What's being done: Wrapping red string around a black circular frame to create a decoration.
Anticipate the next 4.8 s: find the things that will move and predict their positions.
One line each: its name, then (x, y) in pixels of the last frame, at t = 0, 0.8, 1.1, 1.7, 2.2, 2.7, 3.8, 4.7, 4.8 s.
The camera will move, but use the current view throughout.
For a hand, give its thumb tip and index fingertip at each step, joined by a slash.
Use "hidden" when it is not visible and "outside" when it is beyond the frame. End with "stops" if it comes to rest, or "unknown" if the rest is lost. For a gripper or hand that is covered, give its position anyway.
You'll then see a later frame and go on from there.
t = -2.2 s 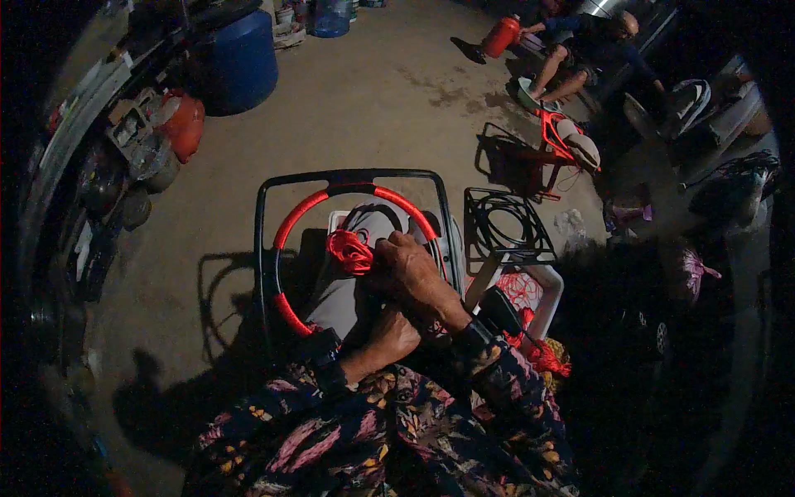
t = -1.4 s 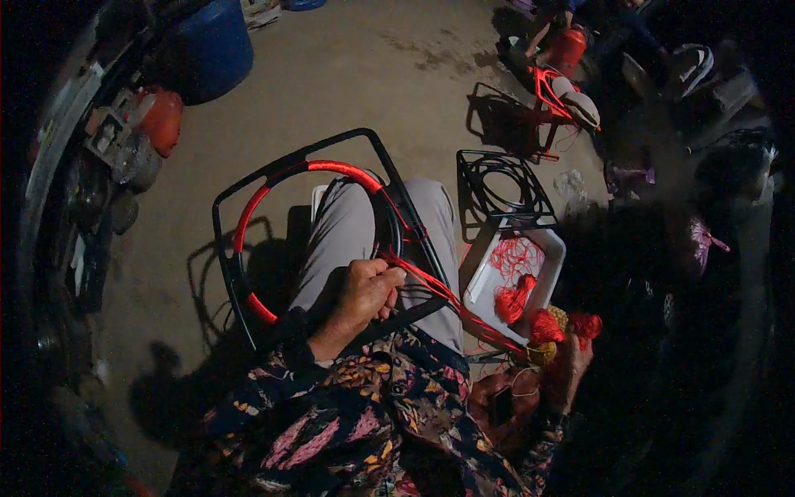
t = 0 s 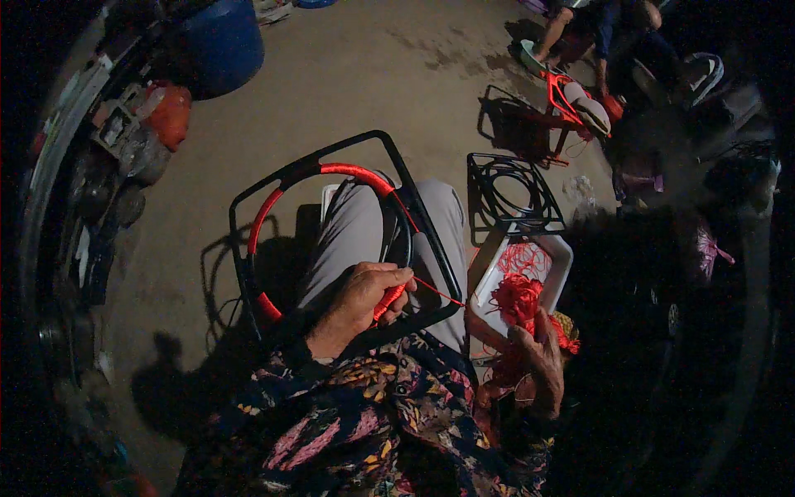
black square frame with red-wrapped ring: (333, 245) (312, 227) (310, 228) (349, 241) (356, 247) (338, 249) (338, 251) (341, 246) (342, 245)
bundle of red string: (518, 311) (436, 287) (408, 254) (404, 274) (401, 220) (575, 288) (512, 321) (483, 309) (494, 303)
left hand: (405, 271)/(409, 290) (413, 273)/(395, 285) (414, 273)/(400, 283) (423, 301)/(421, 297) (415, 315)/(408, 307) (420, 290)/(412, 303) (415, 287)/(412, 297) stops
right hand: (524, 334)/(535, 312) (445, 320)/(454, 303) (432, 299)/(439, 281) (448, 290)/(440, 262) (416, 236)/(414, 219) (538, 274)/(522, 263) (499, 334)/(506, 316) (475, 323)/(481, 307) (481, 322)/(487, 307)

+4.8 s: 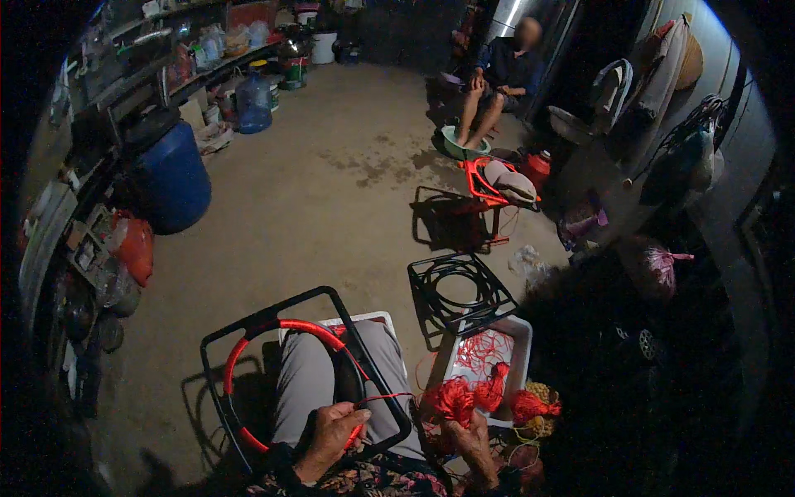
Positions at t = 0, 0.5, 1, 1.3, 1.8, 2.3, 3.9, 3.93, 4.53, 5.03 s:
black square frame with red-wrapped ring: (297, 386) (296, 386) (296, 386) (292, 385) (295, 386) (297, 385) (297, 378) (292, 375) (287, 376) (277, 376)
bundle of red string: (450, 405) (383, 421) (390, 416) (370, 423) (466, 407) (427, 385) (454, 425) (457, 420) (394, 412) (386, 394)
left hand: (366, 413)/(364, 424) (353, 413)/(363, 411) (355, 414)/(358, 405) (349, 411)/(356, 404) (364, 411)/(365, 422) (352, 401)/(366, 416) (381, 404)/(376, 417) (380, 403)/(373, 413) (370, 410)/(362, 416) (370, 407)/(360, 414)
right hand: (441, 424)/(444, 409) (391, 436)/(393, 410) (392, 436)/(398, 412) (384, 439)/(385, 416) (452, 425)/(457, 411) (420, 404)/(421, 392) (461, 453)/(459, 432) (464, 450)/(464, 429) (407, 435)/(412, 418) (386, 413)/(399, 403)

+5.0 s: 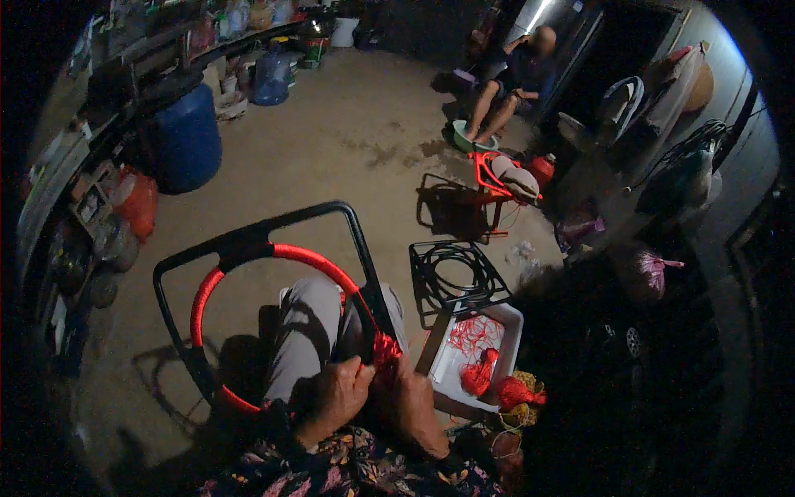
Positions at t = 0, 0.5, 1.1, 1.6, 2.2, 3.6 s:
black square frame with red-wrapped ring: (282, 328) (289, 337) (264, 328) (277, 335) (300, 336) (293, 341)
bundle of red string: (386, 358) (382, 355) (347, 338) (331, 317) (341, 323) (541, 398)
left hand: (371, 366)/(359, 374) (365, 363)/(365, 376) (365, 361)/(357, 376) (350, 356)/(344, 363) (377, 379)/(373, 353) (370, 365)/(369, 383)
right hand: (384, 377)/(398, 368) (392, 373)/(402, 369) (372, 376)/(377, 355) (366, 362)/(365, 341) (349, 336)/(349, 328) (523, 385)/(521, 383)

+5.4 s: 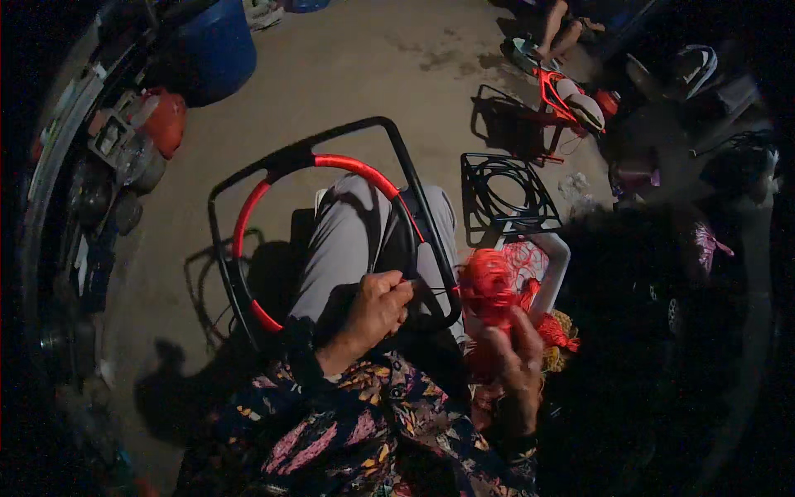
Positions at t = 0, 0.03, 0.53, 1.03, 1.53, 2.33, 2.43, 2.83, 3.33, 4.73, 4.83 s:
black square frame with red-wrapped ring: (324, 245) (321, 242) (315, 238) (309, 244) (302, 243) (301, 240) (302, 238) (317, 243) (337, 244) (329, 242) (331, 251)
bundle of red string: (487, 293) (474, 292) (433, 278) (423, 281) (435, 307) (410, 265) (401, 249) (387, 238) (392, 245) (440, 219) (397, 193)
left hand: (412, 285)/(406, 302) (411, 285)/(405, 301) (412, 284)/(397, 295) (403, 276)/(393, 297) (402, 276)/(387, 293) (406, 279)/(389, 292) (405, 277)/(391, 289) (406, 278)/(396, 289) (421, 313)/(412, 275) (423, 295)/(415, 300) (418, 294)/(411, 300)
right hand: (493, 327)/(504, 305) (482, 324)/(493, 300) (426, 307)/(436, 290) (442, 313)/(454, 307) (455, 328)/(460, 322) (424, 292)/(437, 281) (427, 282)/(436, 270) (430, 267)/(428, 256) (413, 259)/(400, 239) (412, 276)/(413, 202) (411, 241)/(408, 183)

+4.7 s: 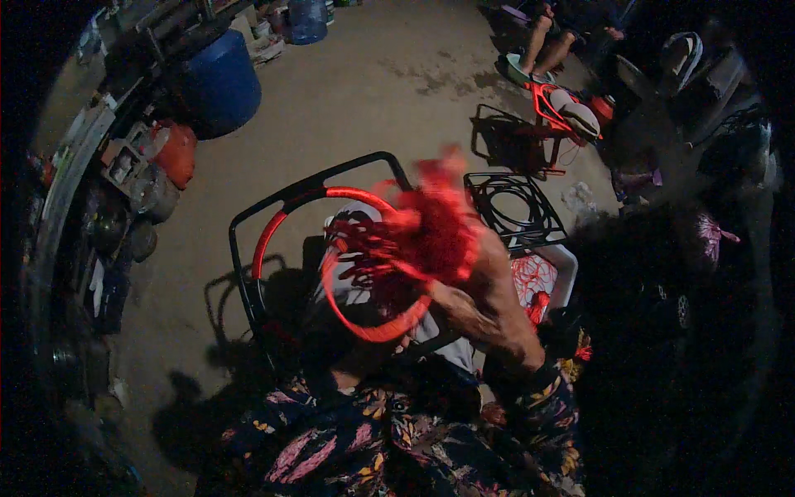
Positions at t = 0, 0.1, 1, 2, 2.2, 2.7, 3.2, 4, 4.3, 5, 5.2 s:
black square frame with red-wrapped ring: (335, 266) (338, 275) (330, 272) (318, 274) (319, 274) (323, 271) (323, 271) (319, 275) (322, 280) (324, 276) (317, 264)
bundle of red string: (425, 236) (386, 216) (708, 262) (430, 307) (562, 322) hidden hidden (417, 289) (409, 286) (423, 302) (416, 291)
left hand: (427, 312)/(420, 317) (423, 311)/(416, 318) (408, 287)/(407, 304) (392, 299)/(398, 302) (400, 295)/(406, 306) (390, 287)/(401, 302) (405, 295)/(404, 314) (406, 312)/(401, 313) (399, 303)/(394, 313) (405, 311)/(402, 313) (410, 307)/(399, 309)
right hand: (402, 288)/(400, 223) (402, 258)/(394, 207) (526, 276)/(527, 255) (443, 323)/(443, 307) (542, 318)/(559, 297) unknown

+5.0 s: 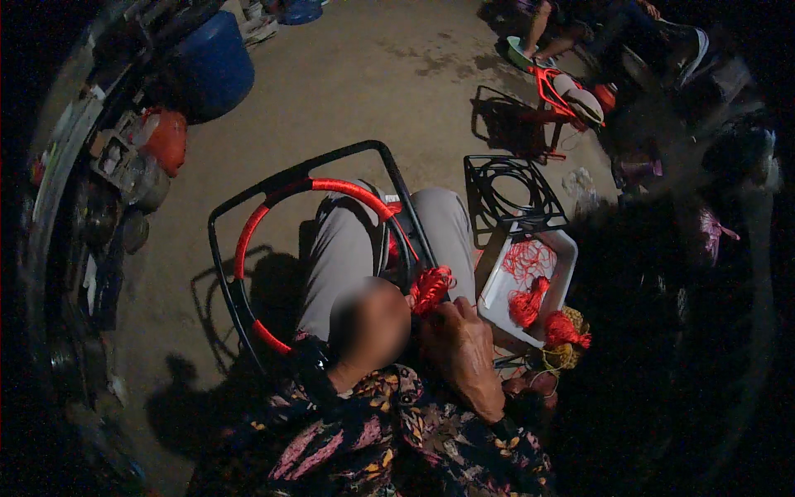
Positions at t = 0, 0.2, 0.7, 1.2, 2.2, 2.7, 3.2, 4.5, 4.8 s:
black square frame with red-wrapped ring: (323, 265) (316, 252) (320, 254) (342, 255) (330, 261) (326, 263) (326, 263) (327, 253) (323, 251)
bundle of red string: (429, 292) (421, 280) (417, 277) (411, 253) (658, 255) (548, 302) (518, 307) (510, 318) (441, 278)
left hand: (409, 300)/(405, 303) (415, 297)/(403, 299) (417, 294)/(403, 301) (411, 312)/(410, 306) (413, 285)/(407, 297) (408, 285)/(402, 299) (405, 283)/(403, 290) (422, 287)/(418, 305) (416, 291)/(404, 300)
right hand: (432, 326)/(440, 315) (431, 310)/(433, 291) (435, 323)/(443, 300) (440, 269)/(433, 251) (567, 281)/(557, 265) (540, 310)/(558, 285) (504, 324)/(515, 292) (508, 342)/(511, 318) (454, 310)/(472, 294)

